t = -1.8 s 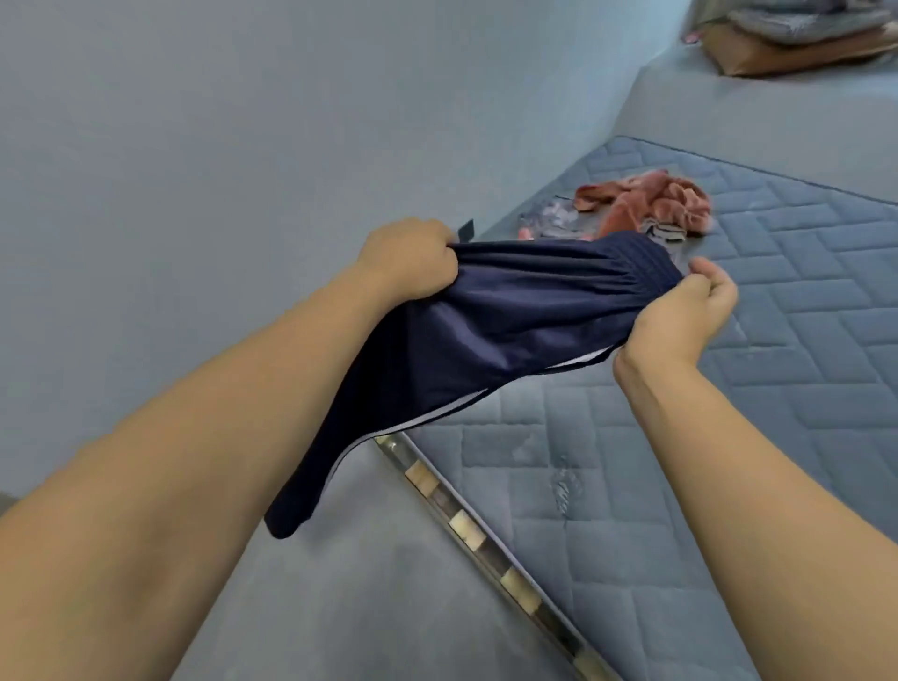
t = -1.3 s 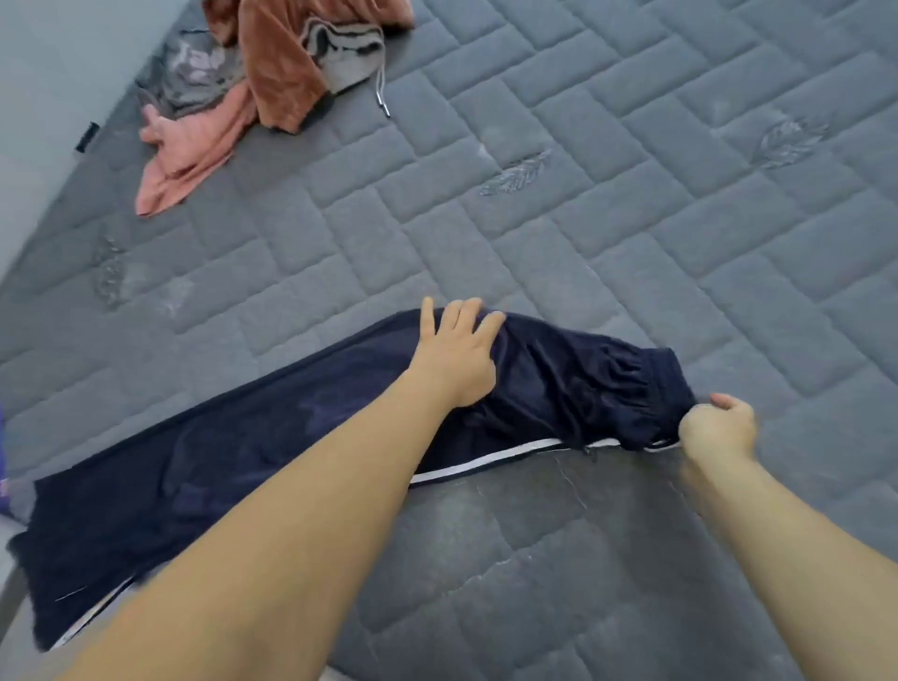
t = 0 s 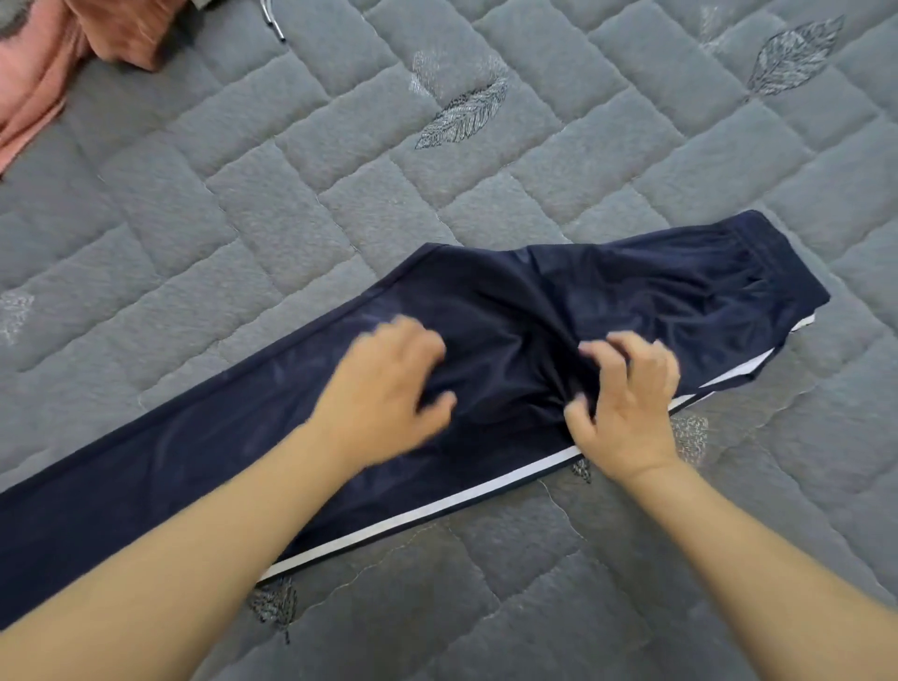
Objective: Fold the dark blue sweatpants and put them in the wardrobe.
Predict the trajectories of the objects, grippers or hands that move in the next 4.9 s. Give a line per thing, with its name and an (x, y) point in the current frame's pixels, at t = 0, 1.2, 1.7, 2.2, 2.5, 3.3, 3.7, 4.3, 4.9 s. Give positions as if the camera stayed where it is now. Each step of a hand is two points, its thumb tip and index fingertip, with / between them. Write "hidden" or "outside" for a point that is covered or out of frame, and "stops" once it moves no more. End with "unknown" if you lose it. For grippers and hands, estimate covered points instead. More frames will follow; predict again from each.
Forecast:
dark blue sweatpants with white stripes: (470, 400) (418, 442) (409, 439) (403, 439) (413, 428) (386, 374) (235, 423) (149, 416) (160, 399)
left hand: (443, 391)/(427, 353) (400, 370)/(387, 359) (363, 372)/(369, 359) (325, 385)/(305, 409) (311, 391)/(287, 413) (8, 549)/(11, 552) outside outside outside
right hand: (580, 391)/(589, 341) (473, 284)/(499, 277) (487, 304)/(440, 322) (475, 278)/(494, 277) (452, 308)/(434, 263) (132, 480)/(146, 437) (52, 535)/(89, 513) (20, 456)/(41, 454) (22, 453)/(60, 444)

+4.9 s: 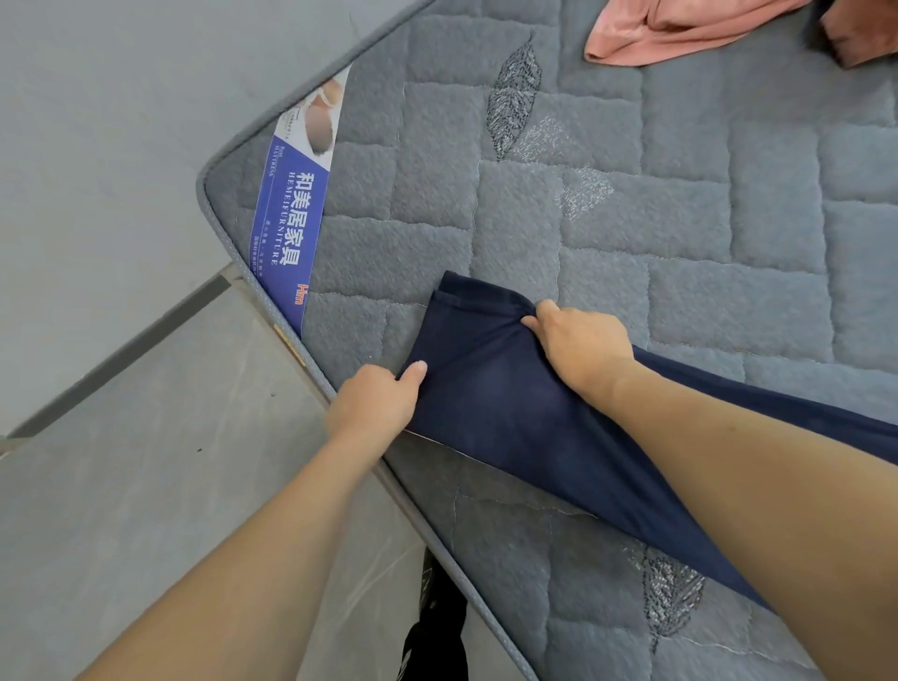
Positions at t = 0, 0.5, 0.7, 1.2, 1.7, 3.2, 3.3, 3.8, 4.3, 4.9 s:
dark blue sweatpants with white stripes: (828, 421) (826, 423) (825, 421) (698, 515) outside outside outside (888, 600) outside (857, 590)
left hand: (415, 358)/(394, 401) (419, 350)/(410, 358) (415, 348)/(403, 358) (430, 367)/(437, 361) outside/(867, 495) outside (896, 460)/(894, 448) (699, 408)/(710, 401) outside (823, 485)/(775, 471)
right hand: (530, 312)/(556, 327) (541, 311)/(555, 315) (548, 297)/(560, 310) (470, 287)/(462, 286) (880, 298)/(871, 340) (813, 637)/(860, 621) (824, 613)/(854, 611) (766, 639)/(807, 660) outside outside

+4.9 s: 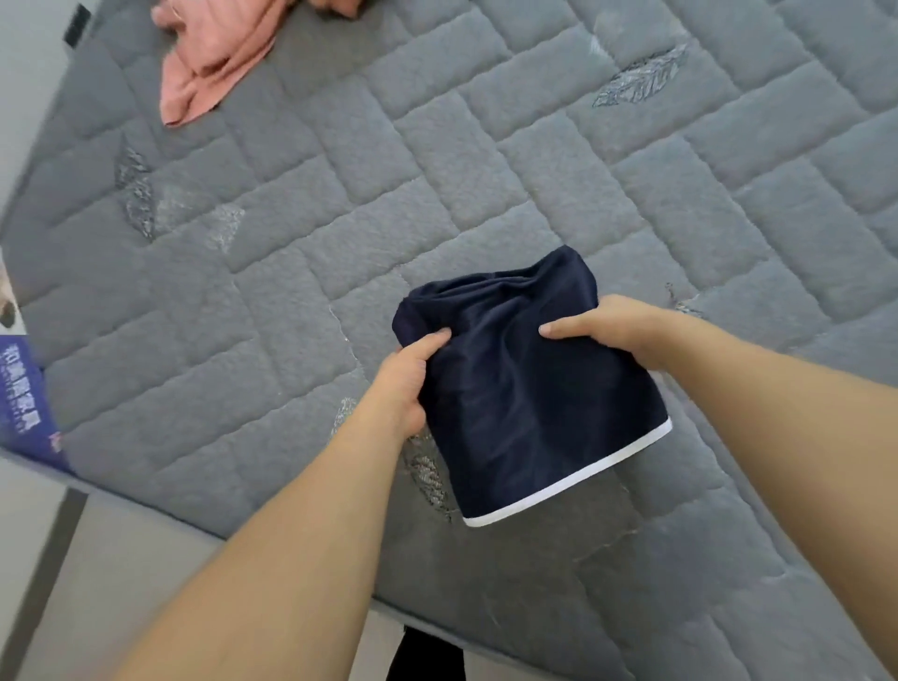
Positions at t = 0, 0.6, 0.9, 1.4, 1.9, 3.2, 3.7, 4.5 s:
dark blue sweatpants with white stripes: (530, 386) outside hidden hidden hidden hidden hidden hidden

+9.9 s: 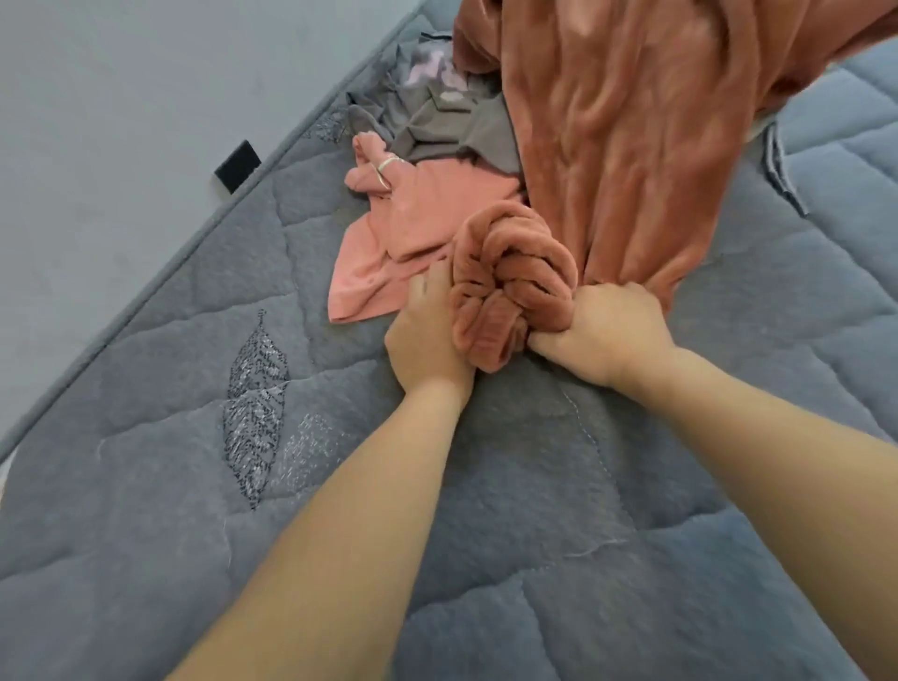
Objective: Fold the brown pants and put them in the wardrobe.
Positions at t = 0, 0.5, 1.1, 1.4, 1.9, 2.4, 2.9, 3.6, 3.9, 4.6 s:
brown fleece pants: (631, 147) (685, 514) outside outside outside hidden hidden hidden hidden hidden
left hand: (472, 283)/(454, 277) (418, 601)/(427, 600) outside outside outside unknown
right hand: (524, 331)/(563, 332) outside outside outside outside unknown

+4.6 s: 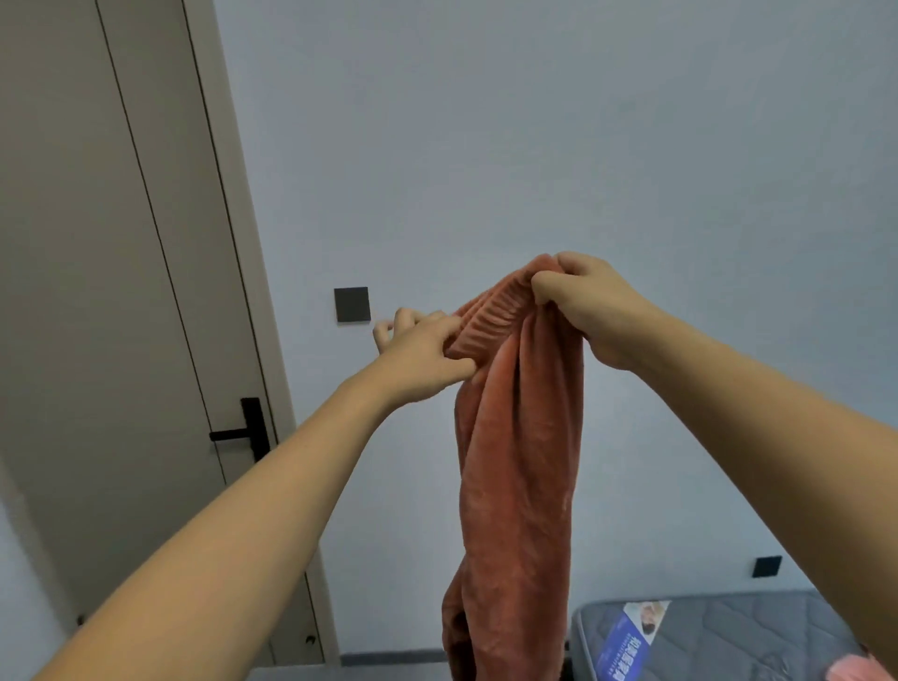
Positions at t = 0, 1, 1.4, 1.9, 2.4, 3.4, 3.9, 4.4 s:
brown fleece pants: (516, 491) outside outside outside outside outside outside outside
left hand: (473, 367)/(464, 361) outside unknown
right hand: (538, 294)/(535, 290) outside unknown

